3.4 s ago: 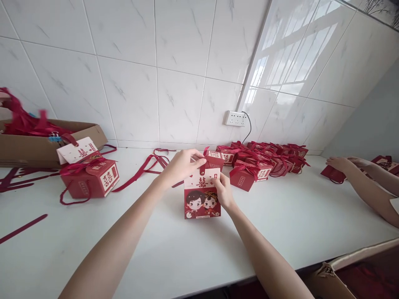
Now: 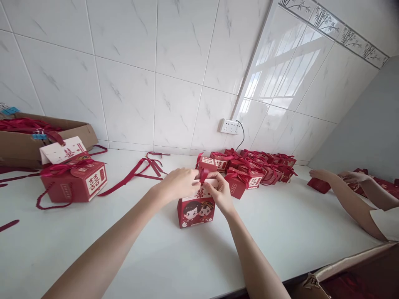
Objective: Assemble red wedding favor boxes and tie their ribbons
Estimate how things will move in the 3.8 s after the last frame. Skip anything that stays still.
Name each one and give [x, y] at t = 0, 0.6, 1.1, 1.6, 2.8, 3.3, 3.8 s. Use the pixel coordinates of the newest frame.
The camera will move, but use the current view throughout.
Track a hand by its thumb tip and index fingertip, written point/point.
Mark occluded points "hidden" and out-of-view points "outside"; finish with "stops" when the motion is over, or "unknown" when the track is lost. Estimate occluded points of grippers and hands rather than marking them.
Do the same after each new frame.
red favor box with cartoon couple: [197, 206] [197, 206] [197, 206] [197, 207] [197, 207] [197, 212] [214, 252]
left hand: [196, 185]/[191, 186] [197, 183]/[191, 185] [198, 183]/[192, 187] [198, 184]/[194, 189] [198, 185]/[191, 188] [208, 176]/[205, 179] [219, 199]/[219, 201]
right hand: [204, 183]/[207, 179] [205, 181]/[205, 180] [206, 180]/[204, 182] [204, 183]/[202, 182] [205, 180]/[204, 182] [205, 182]/[205, 187] [209, 196]/[206, 199]

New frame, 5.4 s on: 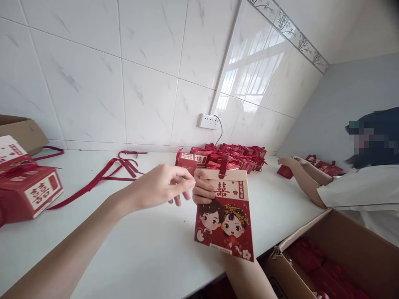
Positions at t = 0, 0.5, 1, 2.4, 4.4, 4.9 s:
red favor box with cartoon couple: hidden [216, 237] [182, 201] [179, 208] [168, 178] [149, 152]
left hand: [196, 181]/[195, 187] [212, 184]/[206, 184] [190, 164]/[184, 172] [182, 181]/[181, 186] [175, 185]/[171, 162] [162, 150]/[142, 143]

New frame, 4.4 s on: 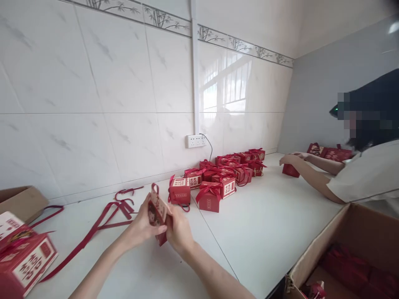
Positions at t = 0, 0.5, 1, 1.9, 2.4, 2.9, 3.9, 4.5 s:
red favor box with cartoon couple: [158, 216] [140, 190] [142, 189] [144, 192] stops
red hexagonal box with ribbon bow: [180, 193] [180, 193] [180, 193] [180, 193] [180, 193] [182, 188] [179, 175] [177, 173]
red hexagonal box with ribbon bow: [209, 198] [209, 198] [209, 198] [207, 192] [201, 183] [198, 180] stops
left hand: [165, 223]/[160, 197] [152, 185]/[133, 182] [161, 183]/[134, 183] [208, 199]/[213, 187] [205, 186]/[208, 176] [190, 184]/[183, 172] [188, 179]/[195, 170] [191, 172]/[196, 166]
right hand: [167, 217]/[161, 206] [165, 221]/[165, 204] [157, 234]/[155, 215] [160, 233]/[155, 226] [157, 231]/[153, 232] [164, 228]/[157, 223] [158, 229]/[155, 225] [156, 231]/[152, 224]

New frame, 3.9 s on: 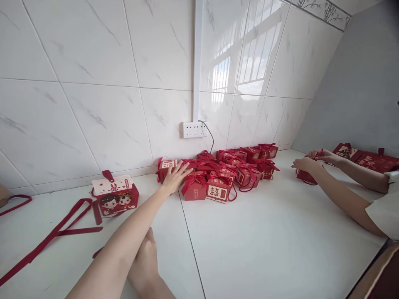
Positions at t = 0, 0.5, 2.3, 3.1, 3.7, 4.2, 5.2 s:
red favor box with cartoon couple: [116, 196] [116, 196] [116, 196] [118, 200] [107, 288] outside outside
left hand: [178, 177]/[188, 167] [183, 168]/[190, 162] [216, 190]/[223, 182] [104, 194]/[86, 182] [56, 270]/[74, 262] unknown

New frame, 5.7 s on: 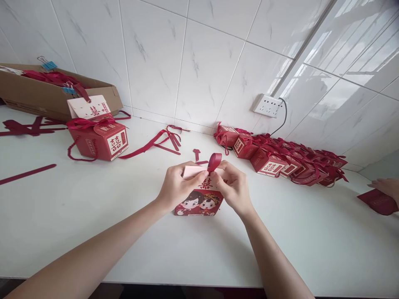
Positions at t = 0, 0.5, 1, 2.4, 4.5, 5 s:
red favor box with cartoon couple: [199, 194] [199, 194] [200, 194] [200, 195] [213, 196] [203, 195]
left hand: [207, 172]/[204, 178] [206, 174]/[203, 178] [206, 174]/[203, 179] [205, 173]/[204, 179] [205, 189]/[212, 175] [211, 179]/[200, 174]

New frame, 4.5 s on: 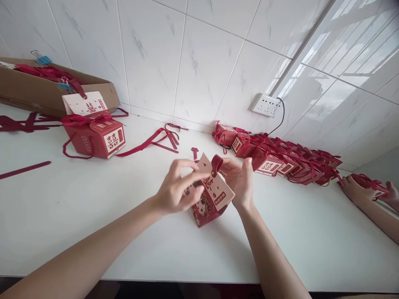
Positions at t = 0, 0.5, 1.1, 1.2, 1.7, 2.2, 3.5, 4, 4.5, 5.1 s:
red favor box with cartoon couple: [210, 194] [201, 193] [201, 194] [201, 194] [202, 194] [207, 199] [198, 196] stops
left hand: [202, 187]/[209, 173] [208, 177]/[198, 172] [208, 178]/[199, 177] [208, 178]/[199, 177] [207, 179]/[194, 181] [206, 198]/[209, 191] [202, 172]/[199, 172] [203, 173]/[196, 179] stops

